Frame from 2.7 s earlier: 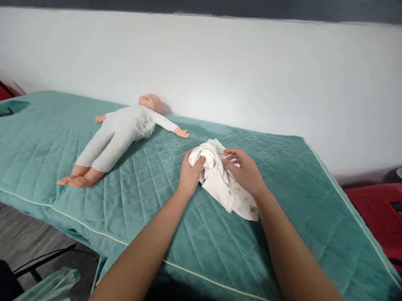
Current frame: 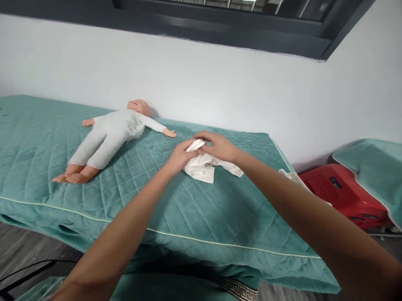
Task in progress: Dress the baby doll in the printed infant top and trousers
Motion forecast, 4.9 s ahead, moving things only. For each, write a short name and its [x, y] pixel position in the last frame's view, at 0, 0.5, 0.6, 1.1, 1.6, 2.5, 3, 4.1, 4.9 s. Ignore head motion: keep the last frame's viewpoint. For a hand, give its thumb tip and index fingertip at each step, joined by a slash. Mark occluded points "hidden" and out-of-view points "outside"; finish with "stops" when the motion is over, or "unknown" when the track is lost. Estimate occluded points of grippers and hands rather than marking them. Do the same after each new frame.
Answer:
white printed infant top: [204, 164] [208, 150] [214, 149] [212, 167] [202, 174] [205, 168] [206, 168] [208, 162] [206, 164]
left hand: [202, 151]/[203, 145] [172, 121]/[180, 114] [170, 119]/[177, 114] [183, 138]/[174, 137] [192, 161]/[191, 157] [191, 154]/[189, 142] [192, 150]/[186, 141] [196, 142]/[190, 141] [196, 142]/[191, 147]
right hand: [201, 147]/[194, 141] [248, 122]/[236, 119] [259, 126]/[249, 123] [263, 135]/[259, 135] [204, 161]/[209, 156] [215, 157]/[223, 145] [217, 155]/[225, 145] [217, 147]/[223, 142] [214, 150]/[223, 145]

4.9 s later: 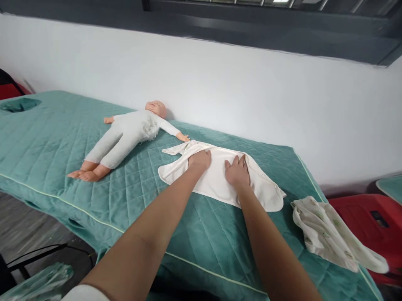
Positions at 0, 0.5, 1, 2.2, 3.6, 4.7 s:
white printed infant top: [218, 175] [220, 173] [218, 173] [221, 172] [219, 169] [226, 175]
left hand: [209, 150]/[203, 154] [210, 156]/[201, 153] [208, 178]/[204, 167] [166, 137]/[164, 143] [188, 165]/[191, 162] [182, 175]/[179, 179]
right hand: [228, 161]/[238, 156] [223, 171]/[234, 163] [216, 193]/[224, 180] [192, 150]/[193, 152] [200, 144]/[206, 142] [208, 161]/[210, 158]

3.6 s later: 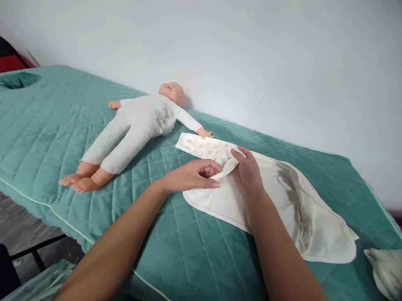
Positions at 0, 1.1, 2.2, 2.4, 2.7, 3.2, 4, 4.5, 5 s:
white printed infant top: [264, 194] [272, 203] [268, 200] [271, 199] [265, 194] [253, 191] [245, 189] [243, 190] [251, 194]
left hand: [222, 186]/[223, 178] [210, 200]/[204, 200] [173, 180]/[172, 169] [187, 165]/[188, 156] [225, 155]/[219, 153] [220, 142]/[218, 141] [208, 140]/[213, 136] [207, 146]/[213, 141] [222, 151]/[228, 151]
right hand: [231, 150]/[237, 146] [240, 174]/[241, 168] [233, 161]/[229, 151] [242, 162]/[236, 157] [242, 165]/[236, 160] [236, 161]/[241, 152] [261, 169]/[274, 161] [263, 173]/[270, 160] [302, 178]/[311, 167]

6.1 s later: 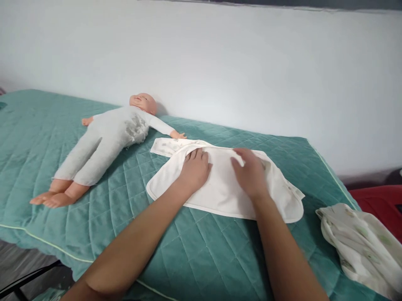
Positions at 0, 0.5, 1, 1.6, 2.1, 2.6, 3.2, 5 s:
baby doll: [116, 128] [116, 128] [116, 128] [116, 128] [116, 128] [116, 128] [116, 128] [150, 126]
white printed infant top: [221, 182] [220, 180] [221, 181] [221, 180] [223, 178] [221, 180] [222, 180] [193, 175]
left hand: [209, 163]/[206, 153] [208, 161]/[205, 152] [214, 164]/[211, 155] [213, 154]/[206, 144] [211, 152]/[205, 141] [213, 157]/[204, 148] [216, 182]/[206, 166] [119, 135]/[134, 134]
right hand: [237, 158]/[235, 150] [229, 161]/[239, 147] [228, 161]/[238, 149] [225, 160]/[234, 151] [232, 159]/[243, 149] [226, 163]/[236, 154] [221, 186]/[229, 170] [166, 95]/[189, 93]

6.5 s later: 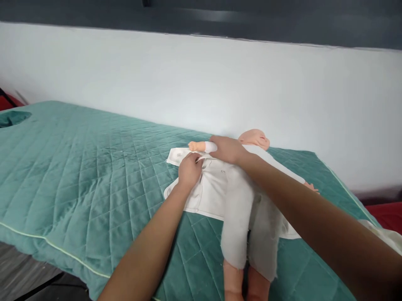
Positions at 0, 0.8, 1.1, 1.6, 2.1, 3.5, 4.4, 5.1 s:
baby doll: [252, 177] [261, 182] [260, 180] [259, 177] [259, 180] [239, 178] [247, 170] [240, 170]
white printed infant top: [212, 189] [214, 188] [214, 190] [213, 186] [213, 189] [226, 182] [294, 204] [264, 201]
left hand: [202, 158]/[203, 159] [194, 155]/[196, 154] [205, 159]/[208, 162] [196, 161]/[192, 165] [218, 160]/[211, 161] [227, 218]/[221, 205] [285, 168]/[286, 159] [276, 166]/[280, 163]
right hand: [211, 152]/[210, 147] [207, 162]/[217, 161] [203, 161]/[212, 158] [285, 165]/[281, 165] [282, 167]/[277, 164] [253, 171]/[255, 160] [258, 172]/[257, 158] [283, 175]/[279, 178]

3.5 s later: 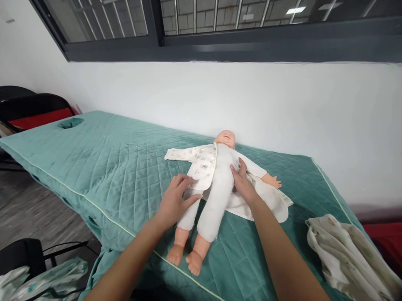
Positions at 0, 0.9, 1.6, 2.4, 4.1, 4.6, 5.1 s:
baby doll: [215, 167] [217, 159] [213, 161] [213, 162] stops
white printed infant top: [203, 169] [261, 193] [242, 192] [239, 195] [243, 189] [248, 188] [237, 171]
left hand: [199, 194]/[197, 185] [257, 163]/[261, 157] [253, 163]/[258, 161] [250, 164]/[257, 163] [253, 169]/[256, 165] [252, 170]/[251, 170] [242, 150]/[238, 151]
right hand: [230, 164]/[239, 158] [232, 165]/[238, 156] [259, 171]/[258, 174] [258, 179]/[265, 182] [278, 169]/[278, 171] [287, 159]/[272, 164] [235, 173]/[236, 157]

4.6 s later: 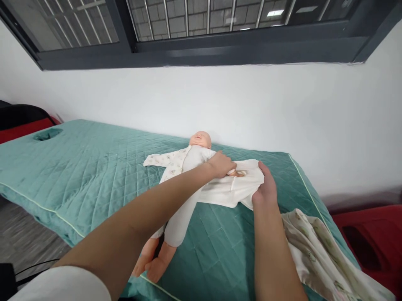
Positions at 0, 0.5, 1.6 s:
white printed infant top: [223, 189] [211, 172] [193, 170]
left hand: [229, 170]/[229, 170] [218, 151]/[216, 153] [197, 151]/[202, 143]
right hand: [256, 158]/[246, 163] [203, 176]/[207, 159] [184, 189]/[176, 180]

